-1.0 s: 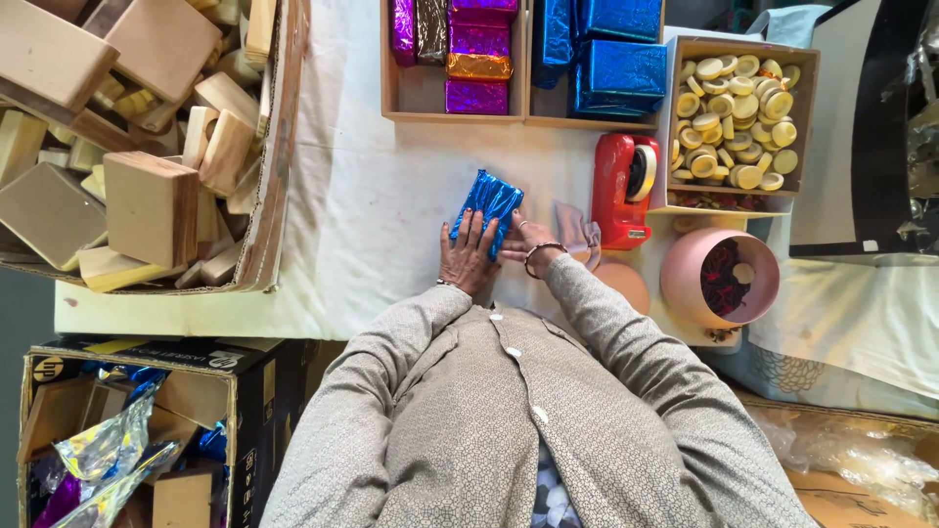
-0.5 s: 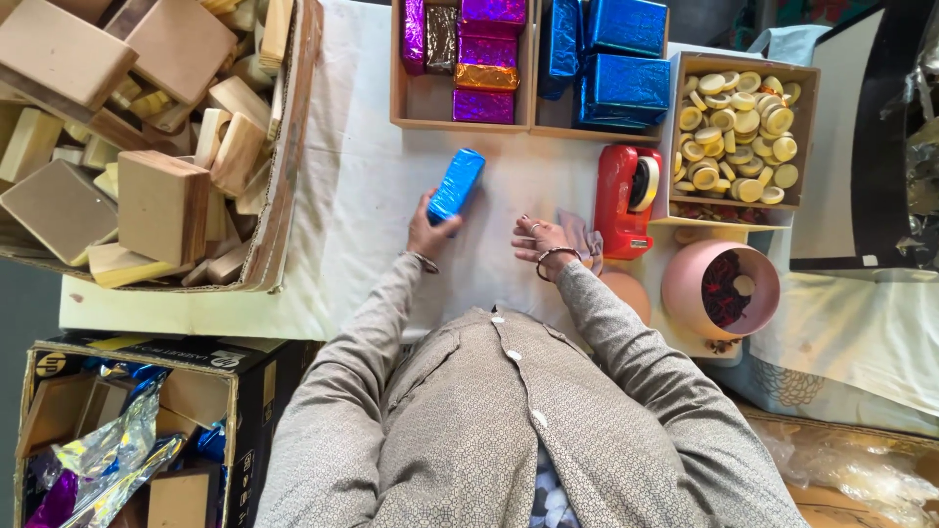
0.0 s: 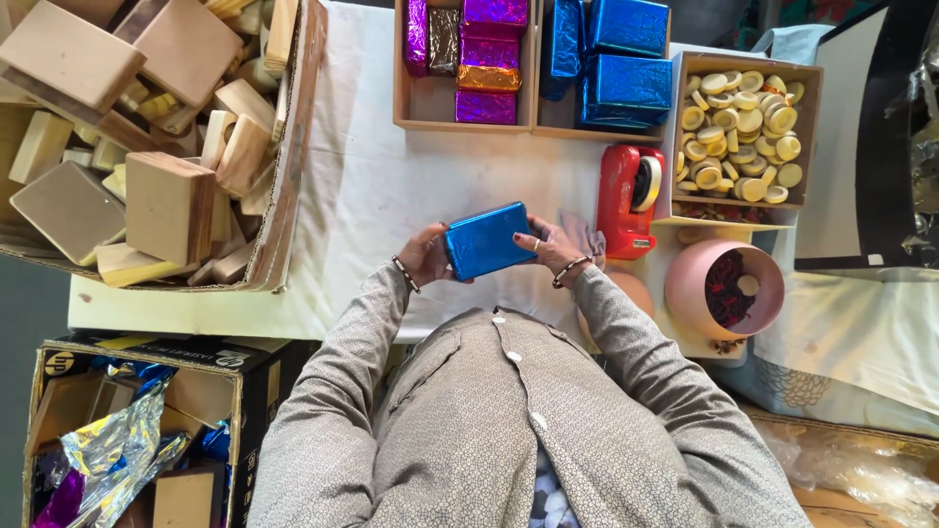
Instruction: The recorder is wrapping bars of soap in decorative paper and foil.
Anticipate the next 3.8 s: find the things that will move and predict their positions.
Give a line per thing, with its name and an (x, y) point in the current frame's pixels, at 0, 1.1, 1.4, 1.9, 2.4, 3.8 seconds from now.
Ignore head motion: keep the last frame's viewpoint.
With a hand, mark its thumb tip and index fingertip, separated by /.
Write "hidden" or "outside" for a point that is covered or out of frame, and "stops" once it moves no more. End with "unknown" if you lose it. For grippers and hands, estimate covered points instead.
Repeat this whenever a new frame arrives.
blue foil-wrapped soap bar: (490, 241) (518, 228) (524, 233) (526, 241) (527, 242) (512, 233)
left hand: (445, 224)/(474, 226) (460, 205)/(471, 194) (478, 213)/(487, 203) (503, 229)/(497, 210) (494, 233)/(508, 220) (472, 225)/(470, 220)
right hand: (517, 234)/(514, 217) (550, 224)/(538, 223) (561, 222)/(542, 226) (560, 222)/(533, 227) (558, 225)/(534, 232) (544, 228)/(537, 220)

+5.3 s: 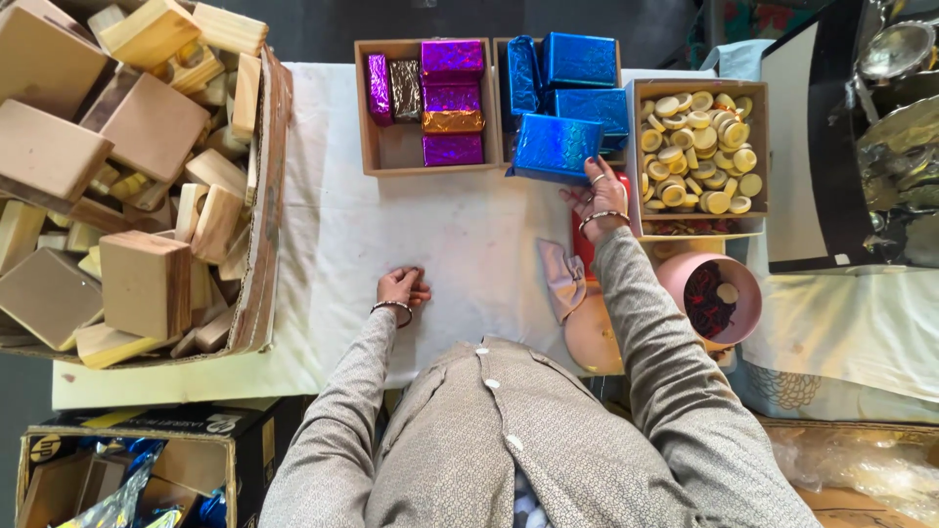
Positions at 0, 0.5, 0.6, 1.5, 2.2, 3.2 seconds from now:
blue foil-wrapped soap bar: (556, 148) (591, 109) (585, 110) (588, 99) stops
right hand: (591, 161)/(590, 153) (630, 109)/(623, 110) (626, 109)/(619, 107) (563, 135)/(594, 91) (550, 139)/(585, 93) (553, 278)/(538, 253)

